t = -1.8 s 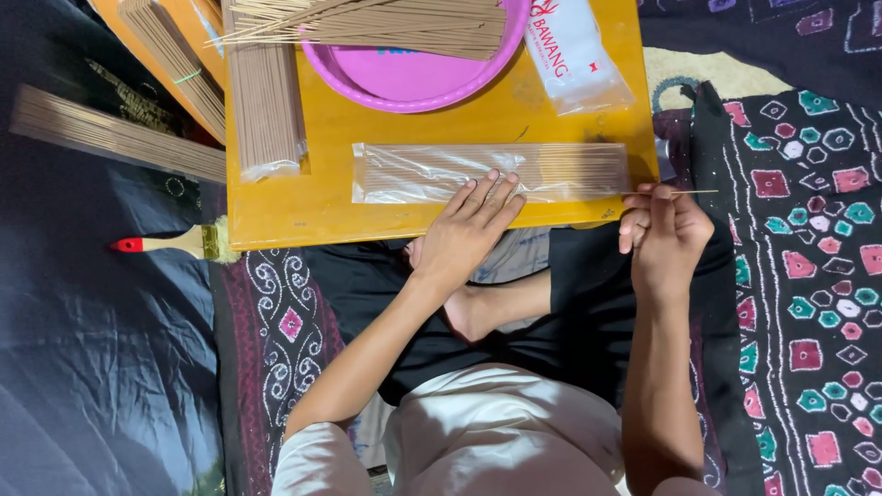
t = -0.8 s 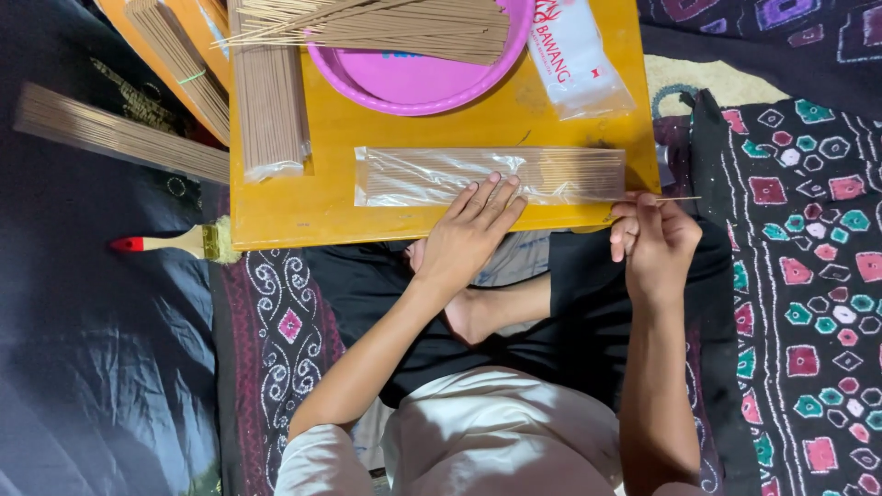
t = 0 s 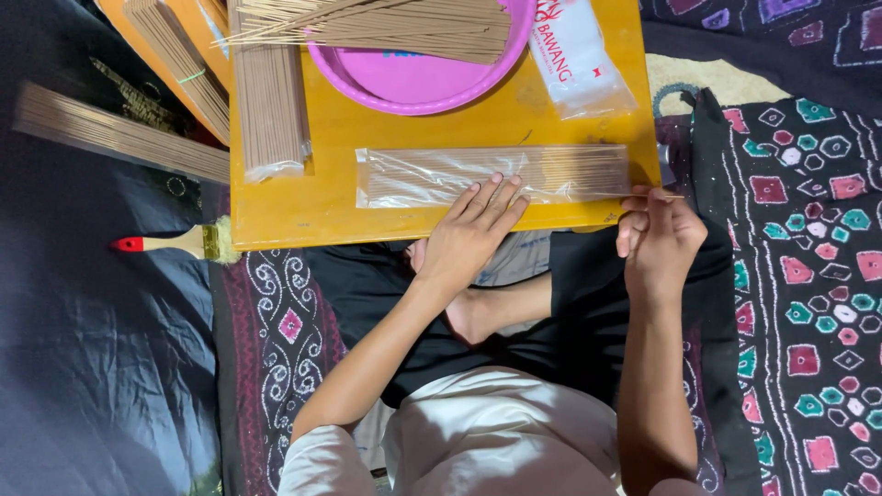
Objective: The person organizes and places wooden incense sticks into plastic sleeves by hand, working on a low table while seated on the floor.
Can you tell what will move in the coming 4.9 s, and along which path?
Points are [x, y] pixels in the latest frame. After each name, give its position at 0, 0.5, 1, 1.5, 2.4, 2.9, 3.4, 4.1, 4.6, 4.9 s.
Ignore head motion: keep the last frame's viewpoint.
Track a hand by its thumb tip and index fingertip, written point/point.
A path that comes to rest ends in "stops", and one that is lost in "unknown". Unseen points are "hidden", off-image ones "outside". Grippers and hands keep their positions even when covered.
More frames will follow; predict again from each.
left hand: [505, 214]/[527, 195] [507, 216]/[529, 195] [507, 214]/[529, 195] [506, 213]/[528, 194] [506, 215]/[528, 196] [507, 213]/[527, 195] [507, 213]/[527, 195] [414, 234]/[392, 205] [410, 236]/[390, 207] [403, 234]/[389, 207]
right hand: [665, 192]/[641, 191] [658, 188]/[634, 191] [663, 188]/[642, 187] [651, 186]/[630, 187] [642, 188]/[655, 173] [627, 191]/[638, 176] [622, 181]/[618, 168] [543, 183]/[540, 182] [522, 179]/[527, 172] [524, 177]/[523, 173]

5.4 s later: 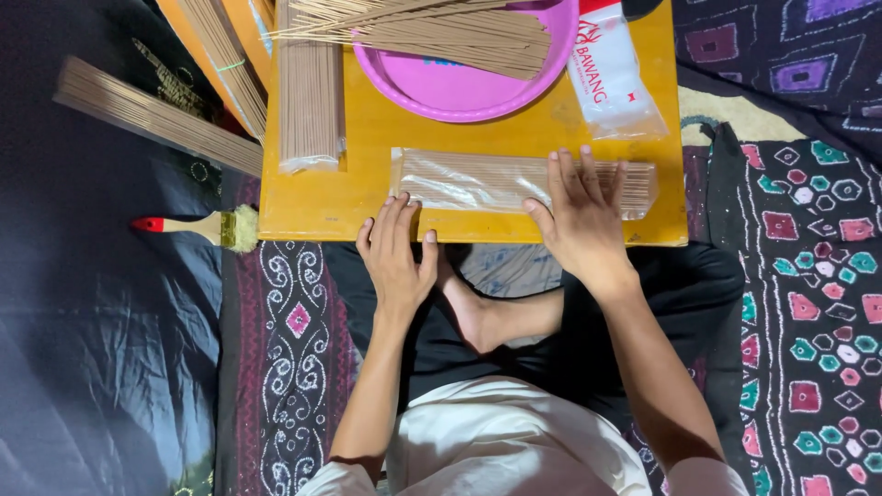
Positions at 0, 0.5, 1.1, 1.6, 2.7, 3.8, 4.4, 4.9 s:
left hand: [434, 228]/[419, 201] [493, 201]/[483, 157] [492, 201]/[484, 159] [492, 199]/[490, 154] [483, 205]/[467, 156] [419, 41]/[422, 33] [412, 34]/[420, 25] [405, 38]/[419, 21]
right hand: [526, 201]/[553, 160] [537, 197]/[555, 161] [534, 196]/[552, 168] [530, 197]/[553, 166] [521, 195]/[535, 147] [490, 47]/[489, 58] [485, 46]/[486, 54] [495, 33]/[489, 44]

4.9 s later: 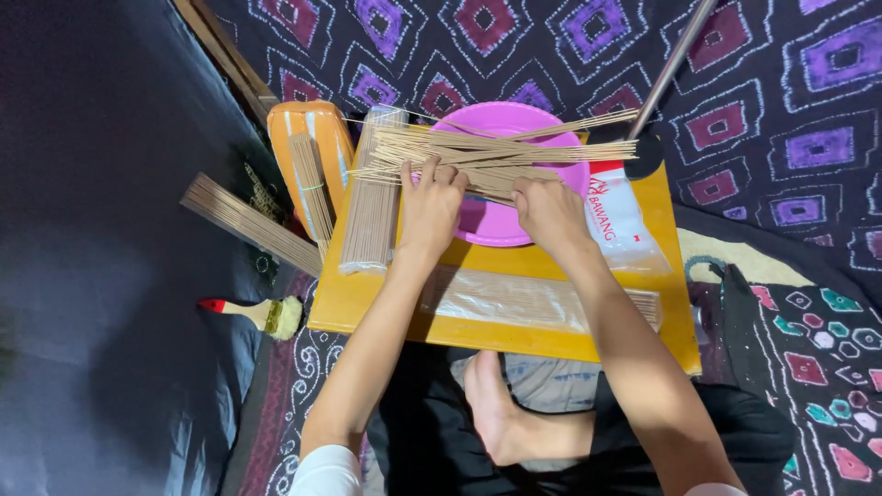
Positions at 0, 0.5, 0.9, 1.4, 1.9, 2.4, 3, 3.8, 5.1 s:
thin wooden incense stick: hidden [530, 146] [442, 258] [514, 344] [522, 359] [540, 365] [580, 371] [624, 382] [653, 383]
left hand: [449, 195]/[462, 184] [461, 195]/[471, 184] [487, 279]/[488, 269] [528, 349]/[528, 341] [559, 365]/[561, 359] [541, 366]/[550, 374] [541, 366]/[550, 376] [546, 373]/[550, 377] [497, 362]/[518, 356]
right hand: [523, 196]/[518, 203] [564, 254]/[552, 250] [544, 330]/[532, 309] [569, 355]/[561, 342] [575, 375]/[566, 363] [598, 375]/[583, 365] [609, 380]/[593, 367] [597, 384]/[585, 378] [628, 380]/[614, 372]

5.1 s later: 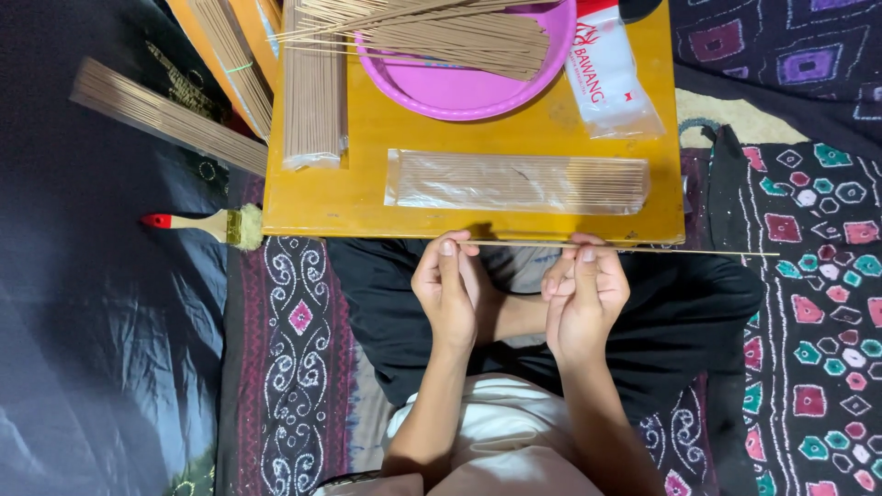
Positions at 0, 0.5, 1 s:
thin wooden incense stick: [615, 248] [586, 254] [539, 249]
left hand: [446, 242]/[469, 234] [485, 247]/[493, 247] [487, 253]/[491, 244]
right hand: [589, 247]/[574, 240] [574, 253]/[557, 248] [581, 256]/[565, 247]

